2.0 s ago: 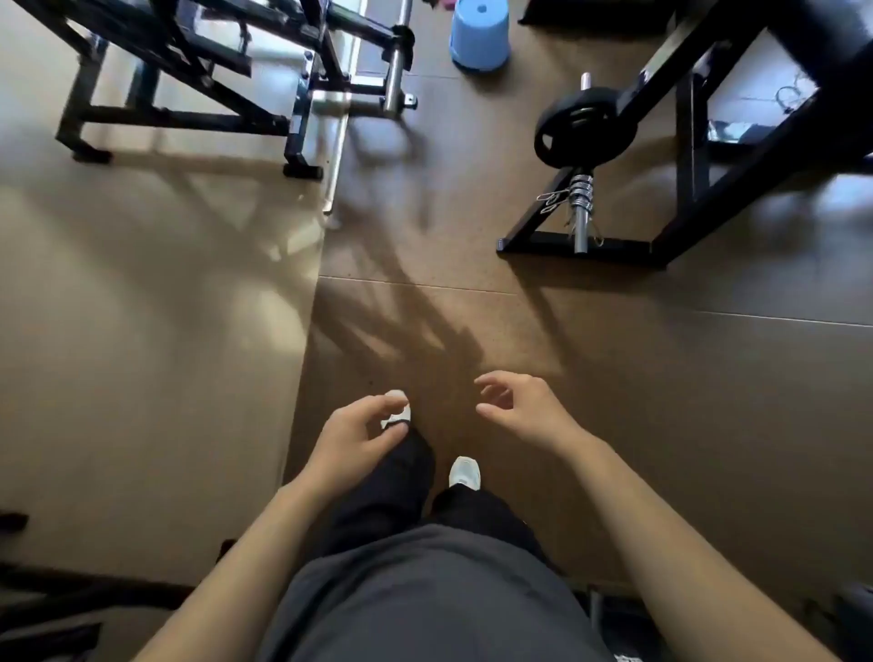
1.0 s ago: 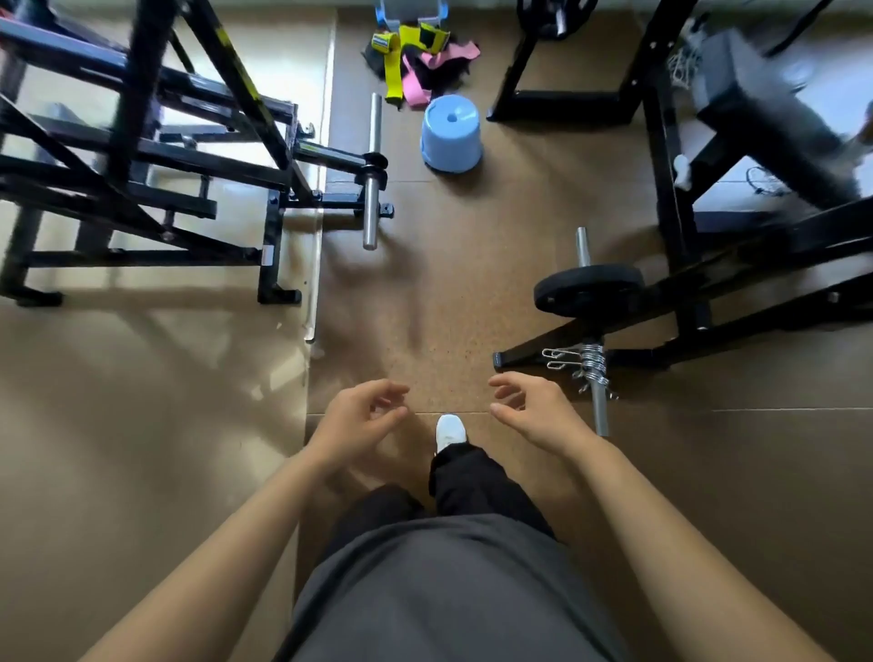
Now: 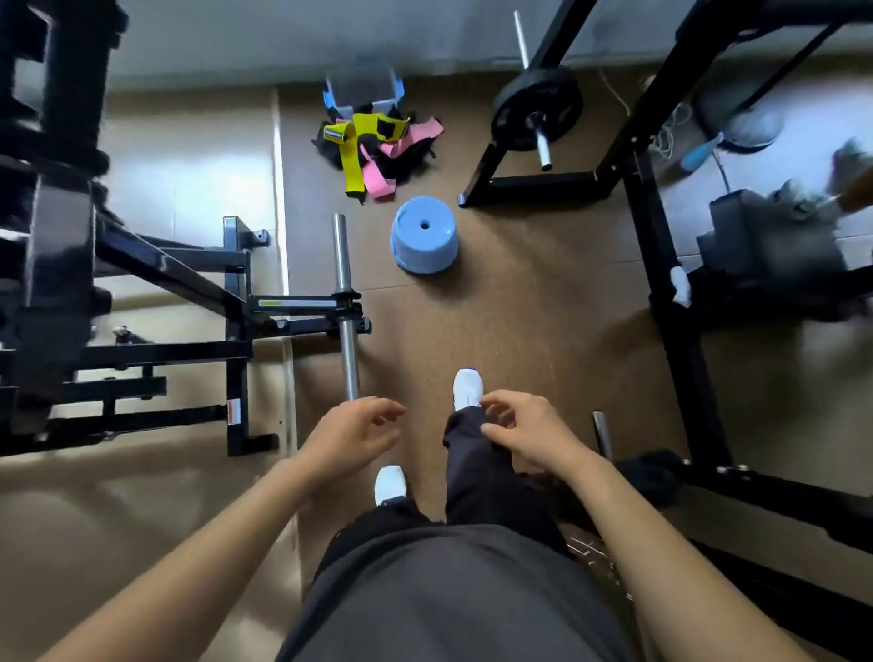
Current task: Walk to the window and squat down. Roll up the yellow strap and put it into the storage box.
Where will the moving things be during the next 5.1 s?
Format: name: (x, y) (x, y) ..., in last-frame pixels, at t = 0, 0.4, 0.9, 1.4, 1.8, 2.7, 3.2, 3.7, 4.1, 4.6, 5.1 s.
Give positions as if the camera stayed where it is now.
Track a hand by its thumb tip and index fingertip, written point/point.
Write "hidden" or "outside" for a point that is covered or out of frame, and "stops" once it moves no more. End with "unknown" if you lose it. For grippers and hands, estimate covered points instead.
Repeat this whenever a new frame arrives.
yellow wrist strap with black velcro: (349, 154) (349, 154) (349, 154) (349, 154) (349, 154) (349, 154) (349, 154) (348, 156) (337, 110) (328, 55) (344, 70)
yellow wrist strap with black velcro: (381, 127) (381, 127) (381, 127) (381, 127) (381, 127) (381, 127) (381, 127) (378, 128) (386, 103) (383, 46) (381, 48)
left hand: (399, 433)/(405, 411) (451, 281)/(452, 267) (410, 138)/(412, 134) (411, 45)/(410, 44) outside outside (338, 79)/(337, 83) (347, 132)/(333, 138) (339, 93)/(335, 93) (330, 40)/(326, 36) (357, 43)/(351, 24)
right hand: (485, 432)/(479, 409) (521, 275)/(515, 263) (492, 123)/(485, 118) (477, 29)/(470, 28) outside outside (368, 84)/(370, 84) (387, 121)/(381, 113) (382, 96)/(374, 88) (382, 36)/(367, 24) (383, 30)/(374, 37)

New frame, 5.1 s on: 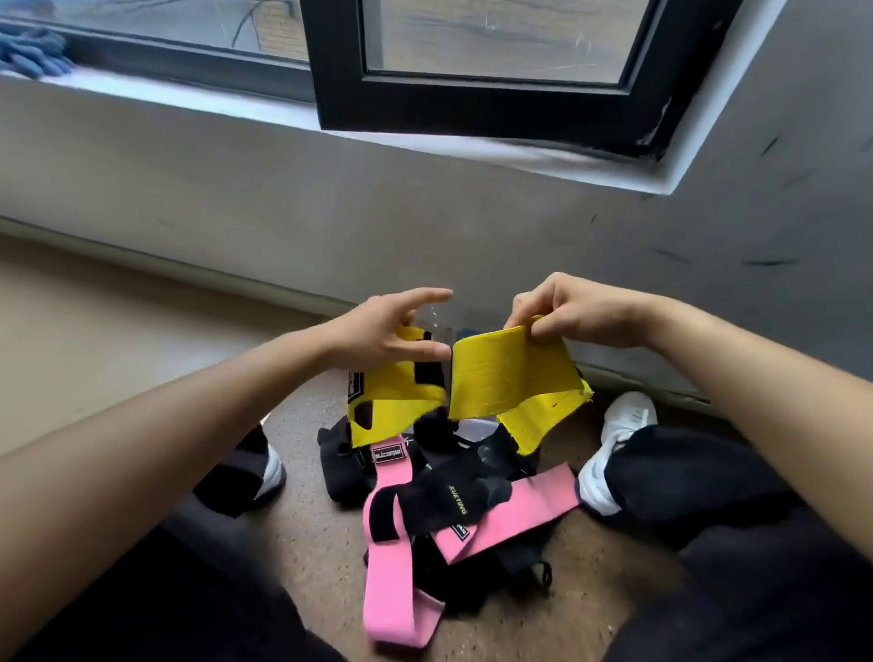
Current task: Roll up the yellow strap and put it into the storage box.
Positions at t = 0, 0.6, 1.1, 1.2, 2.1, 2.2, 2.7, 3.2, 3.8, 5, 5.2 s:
yellow wrist strap with black velcro: (393, 386) (392, 411) (403, 406) (393, 396) (418, 429) (421, 429) (423, 409) (417, 422) (422, 409) (410, 367) (413, 380)
yellow wrist strap with black velcro: (516, 378) (531, 395) (495, 397) (482, 395) (501, 348) (500, 356) (482, 364) (504, 344) (500, 353) (480, 379) (497, 384)
left hand: (448, 347)/(456, 298) (440, 386)/(433, 385) (466, 375)/(446, 375) (445, 359)/(428, 363) (472, 387)/(476, 379) (470, 391)/(470, 387) (461, 363)/(454, 373) (469, 379)/(473, 381) (469, 360)/(462, 367) (452, 322)/(447, 315) (441, 344)/(441, 336)
right hand: (537, 339)/(504, 345) (550, 376)/(521, 380) (515, 394)/(500, 385) (523, 412)/(511, 402) (510, 346)/(506, 318) (514, 344)/(511, 316) (502, 353)/(514, 322) (521, 335)/(528, 325) (516, 349)/(526, 330) (466, 356)/(435, 345) (480, 358)/(475, 361)

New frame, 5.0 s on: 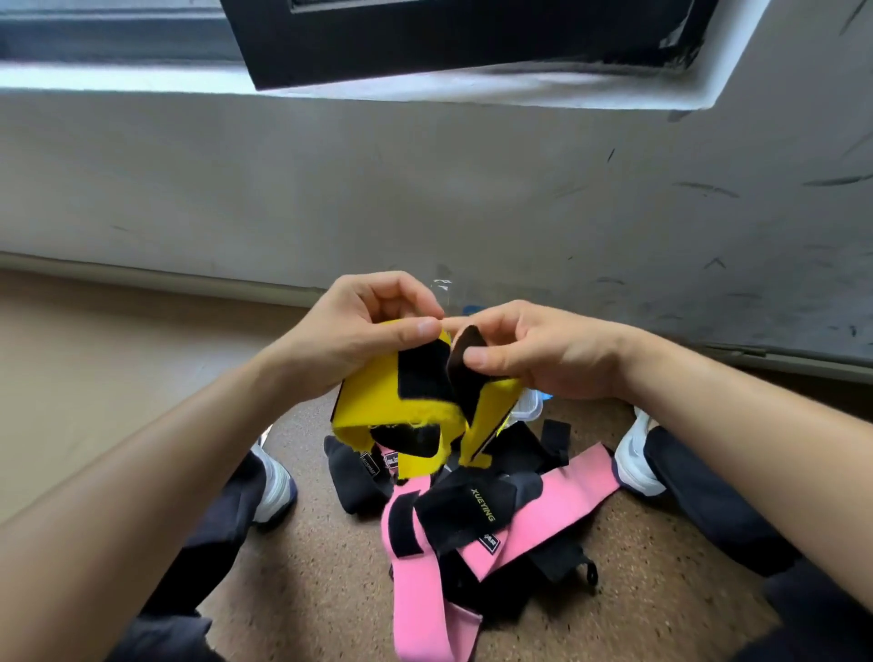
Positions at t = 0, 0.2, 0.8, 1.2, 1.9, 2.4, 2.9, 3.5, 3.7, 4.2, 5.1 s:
yellow wrist strap with black velcro: (393, 396) (403, 402) (456, 445) (400, 385) (419, 366) (433, 382) (432, 347) (419, 354) (427, 352) (443, 355) (472, 390)
yellow wrist strap with black velcro: (488, 396) (511, 401) (517, 418) (554, 378) (483, 383) (492, 387) (473, 393) (467, 402) (474, 411) (488, 405) (500, 387)
left hand: (439, 331)/(434, 318) (432, 355)/(433, 341) (457, 408)/(469, 392) (413, 355)/(402, 347) (445, 354)/(433, 333) (460, 363)/(445, 346) (457, 359)/(438, 353) (437, 330)/(433, 350) (449, 348)/(446, 359) (451, 342)/(454, 375) (474, 392)/(481, 362)
right hand: (466, 366)/(425, 356) (485, 365)/(478, 371) (483, 391)/(480, 401) (533, 307)/(540, 320) (493, 341)/(480, 331) (494, 326)/(494, 322) (478, 339)/(505, 331) (467, 365)/(470, 338) (465, 346)/(481, 337) (482, 336)/(486, 332) (492, 355)/(475, 340)

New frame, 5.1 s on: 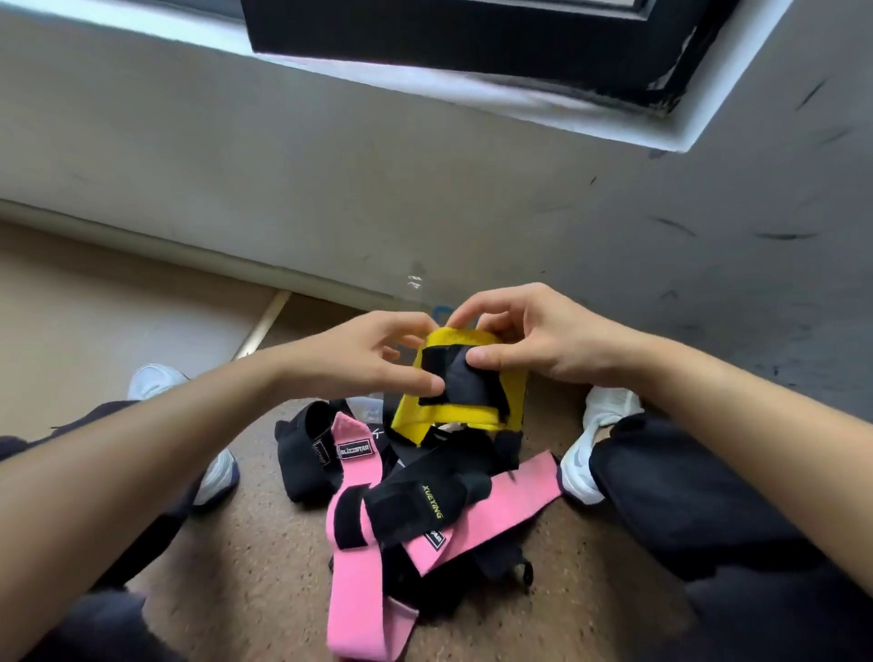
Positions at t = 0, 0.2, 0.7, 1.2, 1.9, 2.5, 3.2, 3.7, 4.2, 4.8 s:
yellow wrist strap with black velcro: (443, 385) (447, 374) (452, 378) (440, 287) (442, 17) hidden (447, 336) (444, 350) (448, 381) (443, 372)
yellow wrist strap with black velcro: (471, 385) (509, 365) (496, 408) (452, 381) (435, 117) hidden (447, 336) (450, 320) (457, 352) (449, 343)
left hand: (446, 386)/(454, 359) (421, 417)/(395, 404) (424, 338)/(423, 335) (424, 218)/(422, 228) unknown
right hand: (467, 353)/(451, 336) (521, 319)/(502, 311) (514, 360)/(500, 343) (460, 306)/(463, 218) unknown

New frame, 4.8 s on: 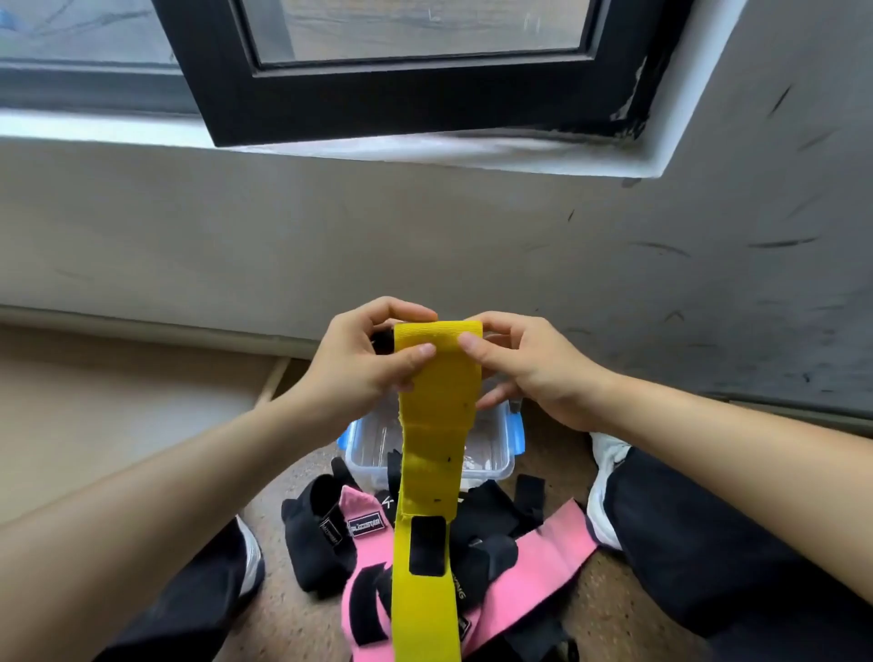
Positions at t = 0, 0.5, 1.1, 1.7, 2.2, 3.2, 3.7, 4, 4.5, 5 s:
yellow wrist strap with black velcro: (434, 450) (441, 445) (433, 417) (432, 440) (438, 437) (458, 426) (458, 423) (461, 425) (448, 428) (456, 426)
yellow wrist strap with black velcro: (436, 416) (445, 412) (435, 390) (434, 407) (437, 404) (456, 387) (453, 377) (458, 372) (449, 368) (450, 359)
left hand: (431, 351)/(433, 324) (438, 333)/(445, 335) (435, 318)/(432, 286) (435, 315)/(442, 317) (436, 347)/(436, 313) (453, 340)/(452, 313) (458, 341)/(441, 297) (444, 304)/(458, 323) (449, 334)/(454, 302) (445, 339)/(448, 331)
right hand: (463, 340)/(449, 339) (470, 350)/(456, 325) (463, 296)/(450, 293) (461, 342)/(446, 312) (455, 330)/(442, 320) (464, 319)/(447, 308) (465, 321)/(454, 307) (468, 329)/(458, 304) (467, 318)/(456, 327) (465, 327)/(453, 320)

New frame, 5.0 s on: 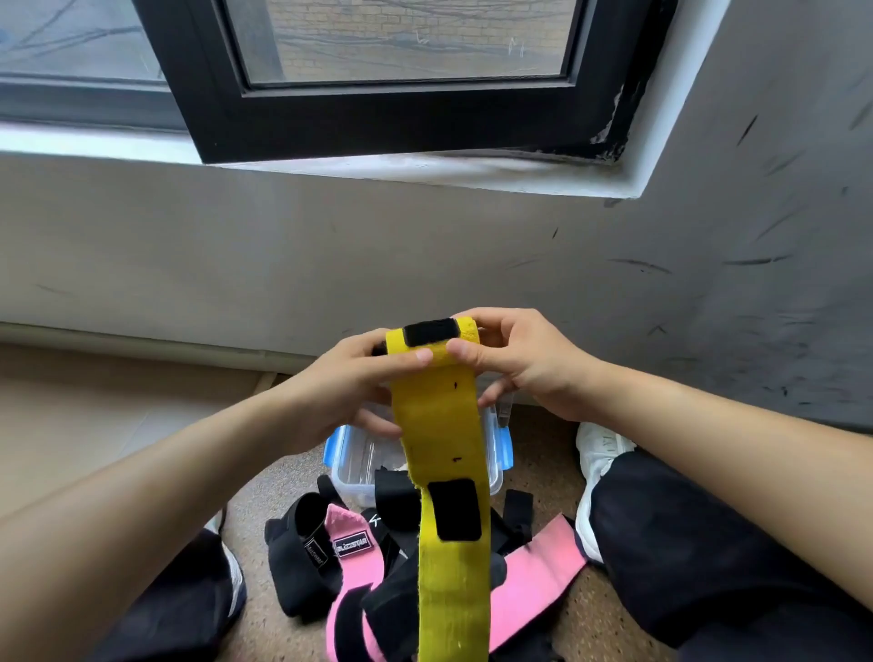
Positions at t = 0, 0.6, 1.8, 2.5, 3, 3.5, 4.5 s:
yellow wrist strap with black velcro: (443, 444) (441, 436) (440, 421) (443, 409) (442, 410) (440, 410) (436, 372)
yellow wrist strap with black velcro: (436, 375) (437, 368) (436, 353) (438, 340) (432, 342) (433, 335) (435, 347)
left hand: (432, 356)/(435, 348) (433, 347)/(435, 331) (431, 346)/(429, 327) (435, 367)/(433, 327) (432, 343)/(432, 333) (443, 369)/(429, 314) (427, 342)/(437, 326)
right hand: (452, 344)/(440, 337) (449, 338)/(424, 351) (453, 370)/(444, 320) (452, 340)/(438, 331) (454, 363)/(441, 317) (453, 319)/(426, 335) (448, 379)/(448, 307)

